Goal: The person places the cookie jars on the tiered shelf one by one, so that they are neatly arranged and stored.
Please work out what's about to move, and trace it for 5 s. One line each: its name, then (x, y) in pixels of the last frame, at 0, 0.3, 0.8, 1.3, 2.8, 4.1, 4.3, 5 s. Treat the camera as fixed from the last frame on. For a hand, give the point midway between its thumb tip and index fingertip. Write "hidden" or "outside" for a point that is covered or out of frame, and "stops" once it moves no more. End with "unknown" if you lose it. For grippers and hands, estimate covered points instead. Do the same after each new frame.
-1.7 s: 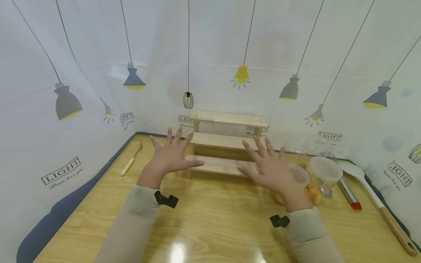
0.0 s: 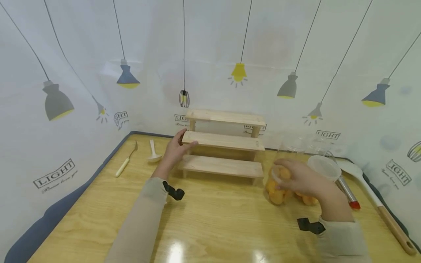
clear plastic cookie jar with lid: (280, 183) (276, 182) (275, 182) (274, 183) (233, 120) (219, 107) stops
right hand: (271, 172) (272, 172) (271, 172) (270, 172) (233, 117) (218, 109) stops

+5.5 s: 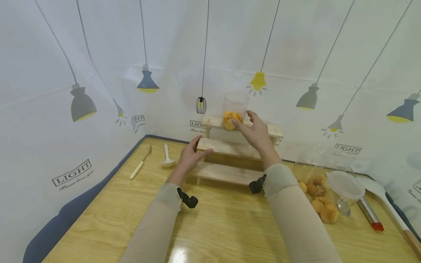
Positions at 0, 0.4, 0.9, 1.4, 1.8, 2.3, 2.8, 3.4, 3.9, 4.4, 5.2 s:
clear plastic cookie jar with lid: (337, 197) (337, 197) (337, 197) (337, 197) (337, 197) (335, 196) (334, 196) (335, 195) (334, 198) (328, 199) (286, 127)
right hand: (240, 115) (249, 111) (267, 125) (328, 157) (343, 184) (327, 190) (326, 192) (328, 194) (326, 195) (320, 197) (279, 127)

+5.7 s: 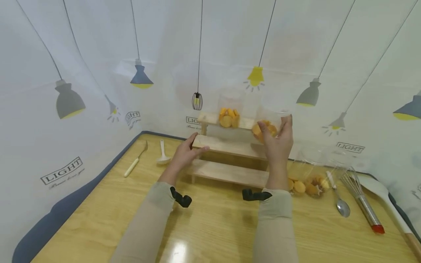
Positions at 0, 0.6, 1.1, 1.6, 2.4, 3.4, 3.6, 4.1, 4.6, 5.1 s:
clear plastic cookie jar with lid: (272, 119) (267, 114) (264, 113) (258, 112) stops
clear plastic cookie jar with lid: (301, 172) (301, 172) (301, 172) (301, 172) (301, 172) (301, 172) (301, 172) (301, 172) (301, 172) (297, 181)
right hand: (270, 116) (270, 121) (266, 122) (262, 122) (264, 119) (281, 116) (288, 119) (296, 138) (293, 150) (289, 160)

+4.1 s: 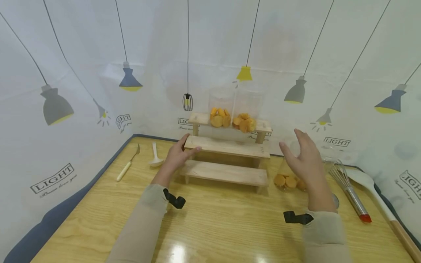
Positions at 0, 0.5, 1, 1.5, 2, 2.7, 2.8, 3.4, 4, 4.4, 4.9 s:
clear plastic cookie jar with lid: (291, 169) (291, 169) (287, 177) (286, 177) (285, 176) (287, 177) (287, 177) (286, 174) (277, 170) (270, 168) (248, 153)
right hand: (285, 135) (282, 147) (279, 156) (290, 163) (278, 174) (281, 176) (280, 176) (280, 170) (272, 167) (266, 164) (246, 150)

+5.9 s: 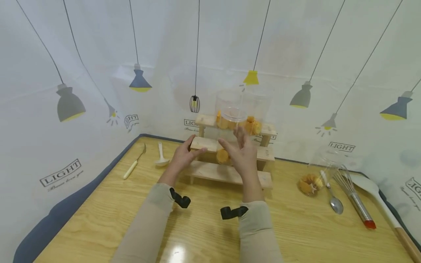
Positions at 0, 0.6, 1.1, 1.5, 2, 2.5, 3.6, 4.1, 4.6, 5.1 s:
right hand: (229, 132) (229, 132) (231, 132) (232, 132) (232, 133) (231, 133) (234, 131) (242, 128) (269, 143) (339, 164)

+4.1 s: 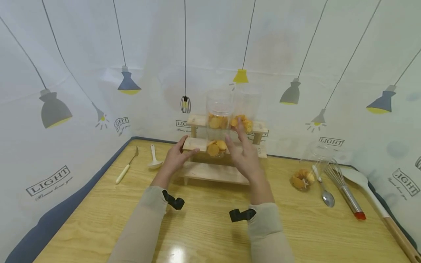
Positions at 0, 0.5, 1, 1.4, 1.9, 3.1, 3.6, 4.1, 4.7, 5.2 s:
clear plastic cookie jar with lid: (312, 165) (312, 165) (312, 165) (312, 165) (311, 165) (309, 165) (309, 165) (309, 166) (306, 152) (286, 142)
right hand: (232, 127) (260, 141) (328, 159) (317, 167) (305, 168) (301, 168) (300, 170) (300, 169) (295, 157) (276, 148)

